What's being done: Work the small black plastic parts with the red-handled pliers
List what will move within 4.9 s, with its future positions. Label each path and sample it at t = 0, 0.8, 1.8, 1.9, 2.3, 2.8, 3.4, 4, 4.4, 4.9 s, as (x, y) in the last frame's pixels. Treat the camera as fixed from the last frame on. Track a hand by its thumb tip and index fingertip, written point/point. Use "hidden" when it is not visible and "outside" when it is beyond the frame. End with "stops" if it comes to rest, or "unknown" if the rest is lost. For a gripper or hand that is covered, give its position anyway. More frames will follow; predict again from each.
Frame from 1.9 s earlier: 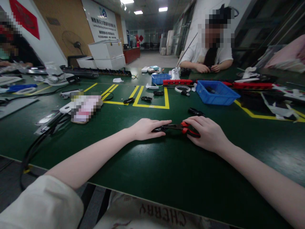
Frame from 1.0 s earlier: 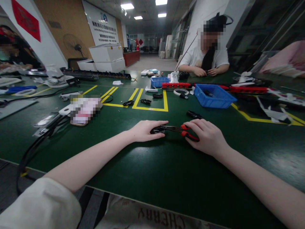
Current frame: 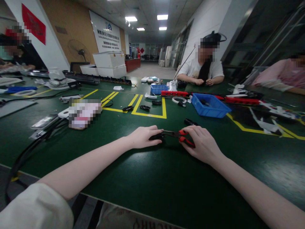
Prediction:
red-handled pliers: (180, 135) (182, 138) (182, 142) (182, 143) (182, 143) (183, 141) stops
small black plastic part: (157, 137) (161, 141) (164, 144) (164, 144) (163, 144) (166, 142) (168, 141) (169, 141) (167, 142) (166, 142)
left hand: (161, 142)/(165, 131) (162, 146)/(168, 137) (164, 149)/(172, 140) (164, 149)/(172, 140) (167, 150)/(170, 138) (169, 147)/(172, 136) (171, 146)/(176, 134) (172, 146)/(177, 136) (171, 149)/(175, 134) (171, 148)/(174, 134)
right hand: (184, 141)/(182, 132) (188, 141)/(182, 133) (179, 146)/(184, 140) (180, 146)/(184, 142) (177, 146)/(185, 144) (178, 144)/(185, 142) (181, 143)/(187, 141) (182, 144)/(185, 140) stops

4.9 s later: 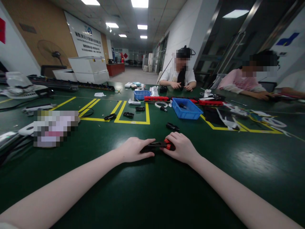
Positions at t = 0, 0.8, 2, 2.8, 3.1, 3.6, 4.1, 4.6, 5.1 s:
left hand: (153, 154)/(156, 139) (153, 151)/(155, 141) (152, 152)/(155, 143) (152, 154)/(155, 144) (153, 154)/(156, 144) (152, 156)/(156, 146) (153, 154)/(156, 145) (152, 154)/(155, 143) (152, 154)/(159, 141)

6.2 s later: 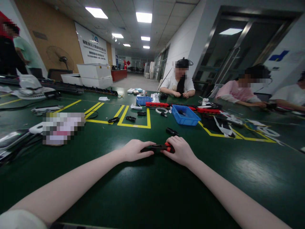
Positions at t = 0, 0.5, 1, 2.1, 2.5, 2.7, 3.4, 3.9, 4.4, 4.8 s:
left hand: (153, 153)/(156, 144) (153, 153)/(156, 145) (152, 155)/(156, 144) (152, 155)/(156, 144) (152, 156)/(157, 142) (153, 155)/(157, 142) (150, 152)/(155, 142) (190, 178)/(199, 174) (156, 142)/(157, 139) (147, 151)/(150, 144)

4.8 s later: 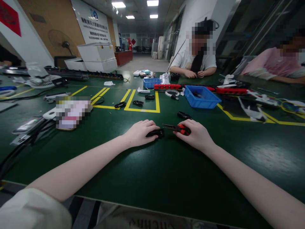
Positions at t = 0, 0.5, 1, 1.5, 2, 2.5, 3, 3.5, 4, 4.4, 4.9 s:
small black plastic part: (155, 133) (157, 134) (156, 132) (152, 130) (151, 130) (150, 130) (151, 130) (149, 129) (148, 129) (149, 128) (145, 128)
left hand: (157, 136)/(160, 129) (155, 134)/(159, 132) (155, 133)/(159, 131) (154, 131)/(157, 128) (153, 131)/(158, 127) (151, 130)/(158, 125) (151, 130)/(158, 126) (152, 131)/(158, 126) (151, 130)/(157, 126) (152, 129)/(157, 125) (153, 132)/(157, 125)
right hand: (176, 131)/(178, 128) (179, 134)/(182, 124) (180, 130)/(183, 123) (177, 133)/(181, 125) stops

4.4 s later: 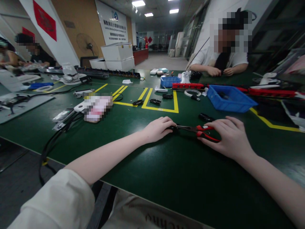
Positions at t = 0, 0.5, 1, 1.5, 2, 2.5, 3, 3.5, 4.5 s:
red-handled pliers: (198, 130) (198, 130) (199, 131) (200, 132) (200, 133) (198, 135) (198, 134) (199, 137) (200, 140)
small black plastic part: (172, 129) (169, 129) (172, 128) (173, 130) (171, 131) (171, 134) (172, 134) (173, 136) (172, 138)
left hand: (171, 131)/(177, 127) (173, 134)/(177, 127) (174, 131)/(178, 127) (176, 135)/(178, 129) (177, 138)/(175, 125) (178, 141)/(173, 133) (179, 141)/(174, 134) (180, 143)/(177, 135) (178, 146)/(179, 137)
right hand: (201, 137)/(204, 127) (201, 137)/(204, 126) (204, 137)/(206, 127) (205, 138)/(205, 128) (204, 140)/(204, 130) (204, 140)/(203, 130) (204, 139)/(203, 129) (206, 143)/(203, 133) (208, 147)/(205, 134)

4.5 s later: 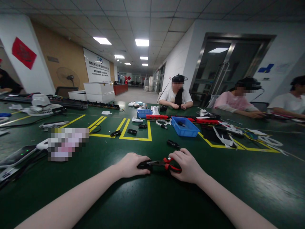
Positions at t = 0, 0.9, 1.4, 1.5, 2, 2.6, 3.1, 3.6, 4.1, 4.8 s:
right hand: (171, 169)/(168, 158) (171, 168)/(168, 158) (171, 167)/(168, 156) (171, 166)/(168, 155) (171, 165)/(168, 154) (170, 165)/(165, 153) (171, 165)/(166, 153) (170, 163)/(166, 153) (173, 160)/(165, 151) (170, 163)/(165, 155)

